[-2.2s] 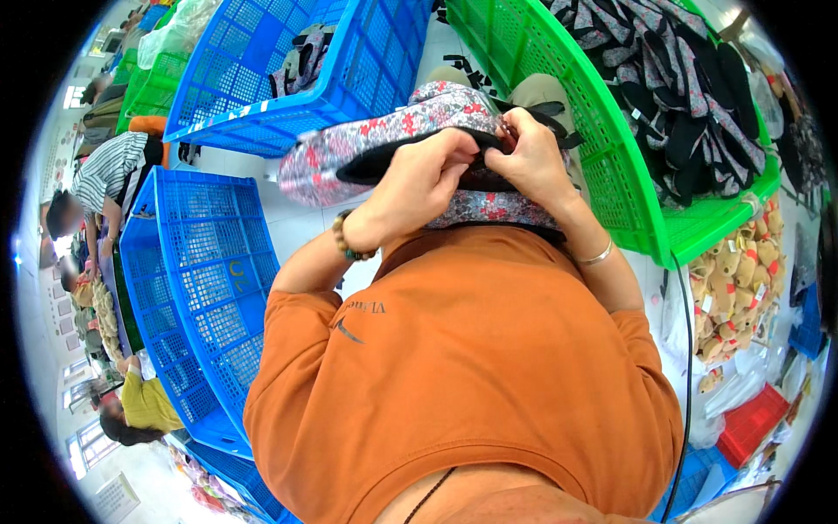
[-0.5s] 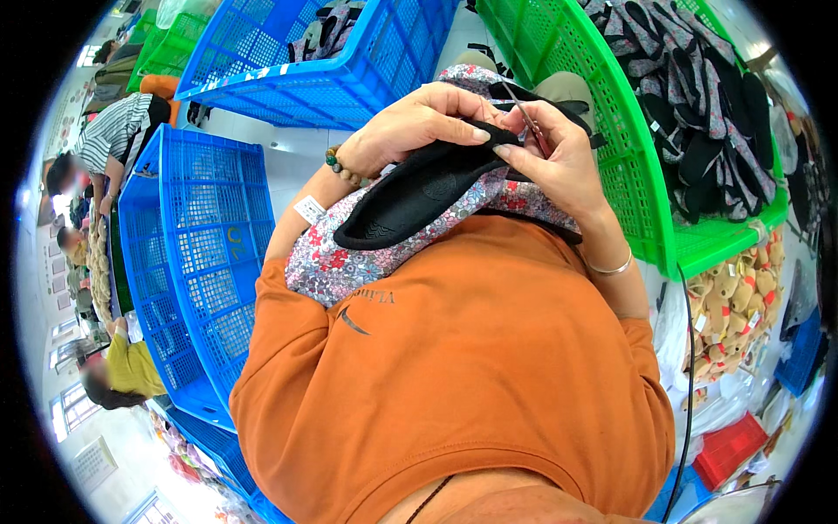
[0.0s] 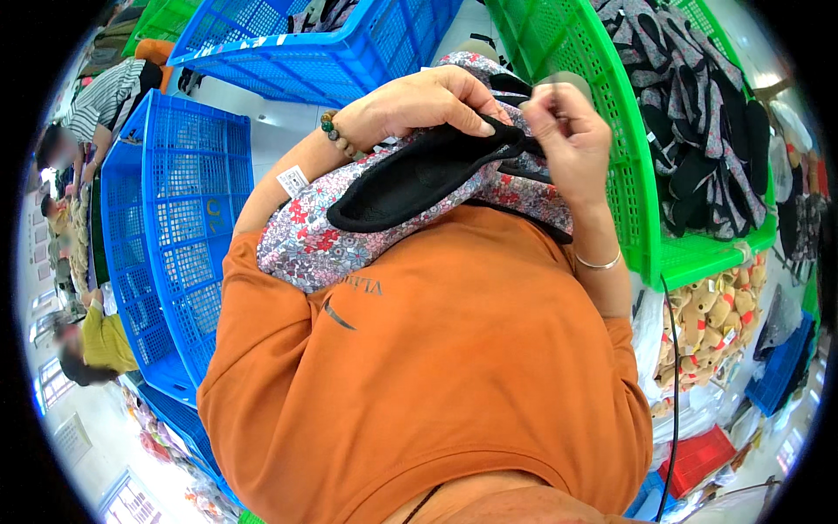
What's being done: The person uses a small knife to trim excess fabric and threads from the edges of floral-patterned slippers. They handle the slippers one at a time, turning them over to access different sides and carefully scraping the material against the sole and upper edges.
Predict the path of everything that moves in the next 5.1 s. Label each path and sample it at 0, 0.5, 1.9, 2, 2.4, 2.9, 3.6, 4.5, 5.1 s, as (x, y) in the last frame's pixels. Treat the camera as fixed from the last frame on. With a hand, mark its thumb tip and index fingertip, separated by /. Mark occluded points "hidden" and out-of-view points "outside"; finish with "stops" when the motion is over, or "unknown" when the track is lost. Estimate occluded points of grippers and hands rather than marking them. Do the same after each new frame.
floral slipper with black sole: (390, 199) (388, 201) (389, 187) (395, 185) (405, 189) stops
small metal thread snips: (559, 111) (519, 144) (517, 114) (520, 115) (528, 109) (573, 116) (602, 90) (532, 140) (533, 126)
left hand: (488, 134)/(501, 131) (476, 133)/(487, 129) (475, 116)/(489, 116) (474, 114)/(488, 109) (489, 119)/(502, 117) (494, 124)/(504, 121) (490, 129)/(507, 125) stops
right hand: (517, 110)/(532, 107) (511, 163)/(544, 166) (498, 130)/(518, 133) (503, 130)/(510, 128) (511, 129)/(504, 134) (546, 130)/(544, 129) (581, 93)/(563, 113) (529, 141)/(539, 152) (523, 117)/(534, 121)

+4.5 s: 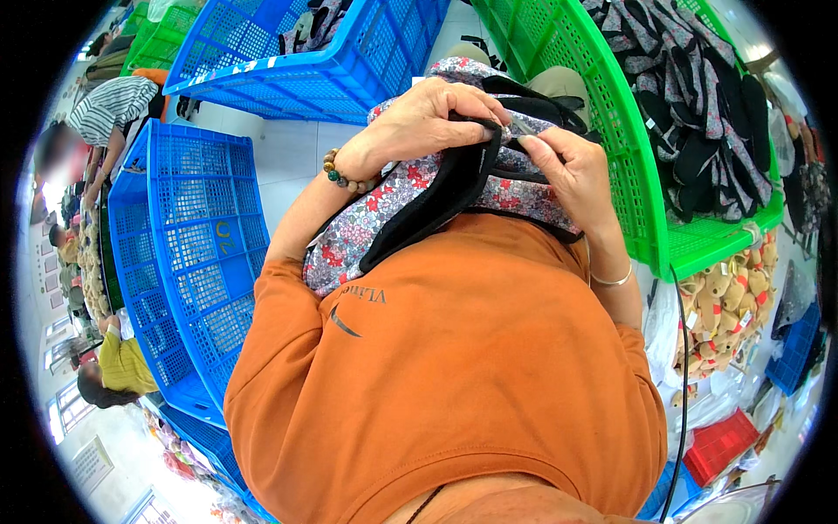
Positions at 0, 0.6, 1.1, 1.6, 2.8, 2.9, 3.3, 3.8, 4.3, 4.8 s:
small metal thread snips: (526, 143) (526, 128) (514, 134) (498, 139) (522, 123) (528, 128) (517, 119) (519, 112) (535, 110) (533, 112)
left hand: (487, 136)/(500, 130) (482, 138)/(499, 130) (472, 130)/(489, 126) (456, 120)/(472, 117) (465, 143)/(476, 131) (476, 144)/(479, 130) (470, 136)/(480, 128) (478, 130)/(488, 128) (478, 132)/(490, 128) (481, 136)/(494, 132)
right hand: (523, 144)/(535, 154) (514, 121)/(526, 123) (496, 144)/(510, 135) (487, 162)/(514, 149) (502, 150)/(520, 154) (486, 165)/(518, 161) (490, 145)/(501, 146) (496, 136)/(494, 145) (503, 132)/(499, 133) (513, 121)/(519, 114)

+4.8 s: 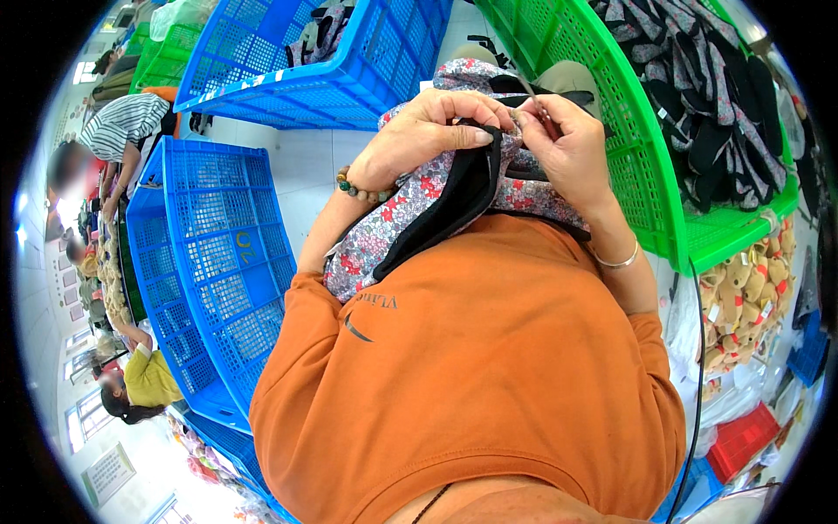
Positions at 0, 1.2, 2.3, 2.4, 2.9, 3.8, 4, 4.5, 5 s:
floral slipper with black sole: (426, 203) (424, 201) (419, 199) (414, 197) (409, 154) (438, 122) (439, 120) (446, 132) (407, 96)
small metal thread snips: (541, 110) (552, 119) (508, 138) (549, 106) (506, 101) (481, 134) (480, 130) (485, 150) (540, 110)
left hand: (490, 138)/(503, 133) (478, 128)/(493, 122) (461, 121)/(479, 112) (450, 115)/(469, 104) (425, 41)/(440, 37) (399, 66)/(452, 60) (421, 117)/(441, 91) (432, 97)/(437, 93) (385, 60)/(384, 60)
right hand: (521, 121)/(526, 114) (516, 134)/(523, 137) (497, 150)/(513, 151) (537, 127)/(532, 135) (472, 128)/(498, 96) (462, 163)/(472, 118) (466, 157)/(475, 117) (466, 173)/(481, 149) (510, 144)/(507, 146)

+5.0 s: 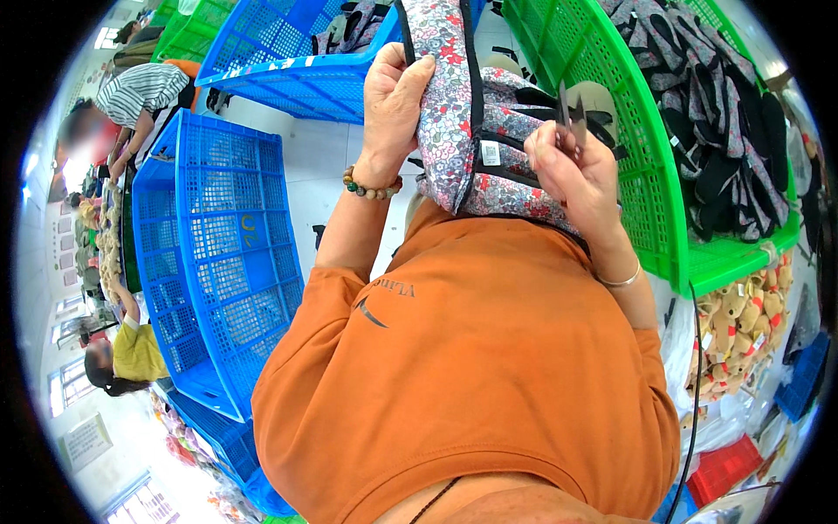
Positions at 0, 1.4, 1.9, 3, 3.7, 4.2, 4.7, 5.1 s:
floral slipper with black sole: (445, 94) (434, 77) (440, 80) (450, 92) (443, 85) (450, 86) (304, 9) hidden
floral slipper with black sole: (517, 96) (517, 96) (517, 96) (517, 96) (517, 96) (517, 96) (517, 96) (535, 97)
small metal thread snips: (571, 123) (502, 143) (506, 145) (539, 138) (539, 128) (532, 129) (582, 117) (674, 103)
left hand: (429, 57)/(427, 57) (411, 41)/(400, 45) (422, 46)/(415, 49) (441, 53)/(435, 55) (412, 77)/(435, 56) (450, 94)/(446, 61) (313, 23)/(315, 23) (490, 81)/(499, 77)
right hand: (540, 151)/(536, 154) (497, 158)/(515, 153) (499, 163)/(518, 155) (512, 131)/(521, 142) (505, 147)/(513, 110) (490, 145)/(503, 119) (543, 119)/(552, 113) (642, 105)/(640, 98)

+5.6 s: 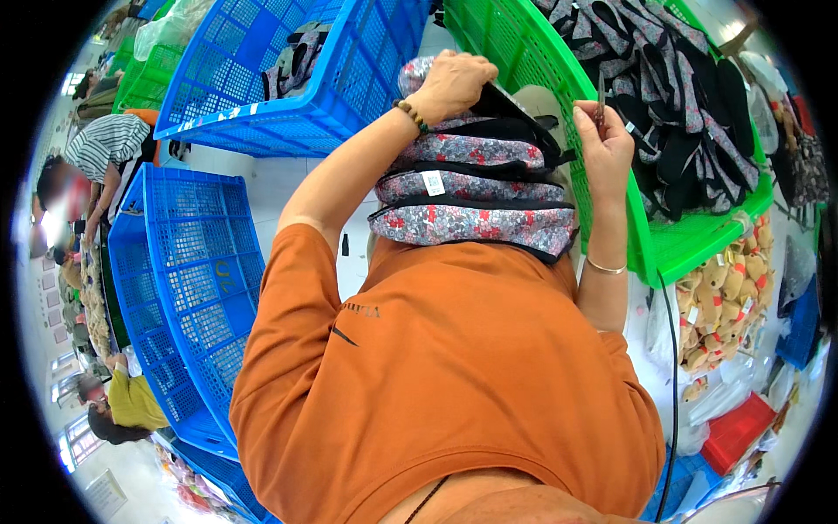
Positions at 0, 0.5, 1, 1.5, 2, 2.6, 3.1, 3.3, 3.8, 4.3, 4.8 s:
floral slipper with black sole: (478, 96) (496, 86) (447, 184) (476, 155) (478, 124) (493, 111) (485, 131) (489, 129) (492, 104) (467, 99) (473, 114)
small metal thread snips: (601, 105) (622, 104) (533, 120) (566, 114) (535, 122) (526, 124) (516, 139) (533, 148) (544, 55) (536, 95) (542, 109)
left hand: (476, 81)/(489, 76) (436, 58)/(439, 44) (453, 103)/(446, 85) (463, 158)/(475, 145) (471, 84)/(481, 89) (497, 71)/(510, 89) (474, 115)/(484, 102) (486, 121)/(495, 103) (501, 104)/(506, 95) (477, 79)/(478, 79) (506, 85)/(507, 84)
right hand: (579, 110)/(577, 106) (606, 102)/(591, 105) (500, 126)/(510, 111) (532, 98)/(543, 96) (500, 137)/(513, 86) (508, 138)/(519, 109) (513, 161)/(515, 134) (523, 160)/(523, 139) (521, 70)/(521, 71) (523, 103)/(541, 111) (537, 122)/(575, 127)

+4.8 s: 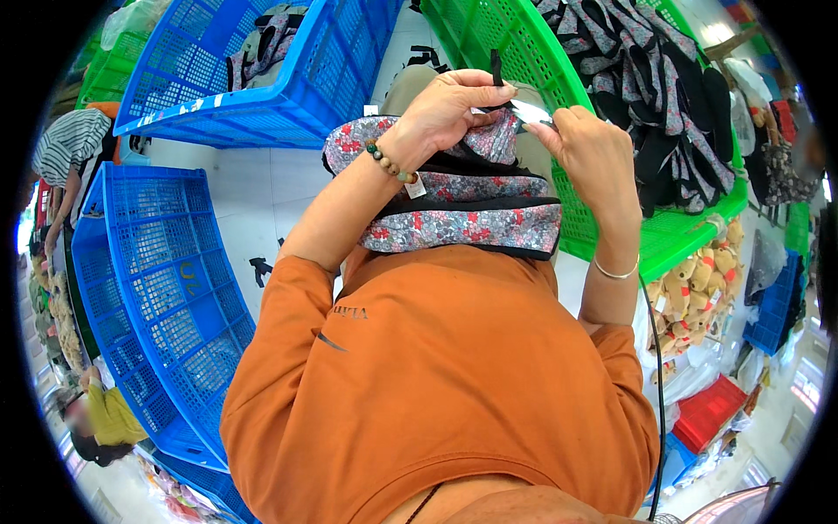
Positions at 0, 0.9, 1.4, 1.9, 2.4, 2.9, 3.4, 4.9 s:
floral slipper with black sole: (484, 135) (512, 153) (513, 156) (513, 160) (508, 160) (507, 157) (535, 156) (450, 165)
small metal thread snips: (537, 117) (567, 149) (568, 160) (565, 163) (569, 168) (574, 159) (633, 165) (553, 143)
left hand: (500, 87)/(501, 87) (554, 115)/(554, 115) (553, 127)/(549, 127) (550, 124)/(549, 127) (526, 96)/(521, 98) (518, 147)/(526, 131) (546, 171)/(553, 140) (498, 165)/(511, 153)
right hand: (532, 131)/(569, 137) (565, 161)/(596, 165) (569, 170)/(598, 178) (567, 173)/(597, 181) (542, 164)/(567, 171) (535, 175)/(557, 168) (572, 169)/(596, 174) (536, 161)/(562, 145)

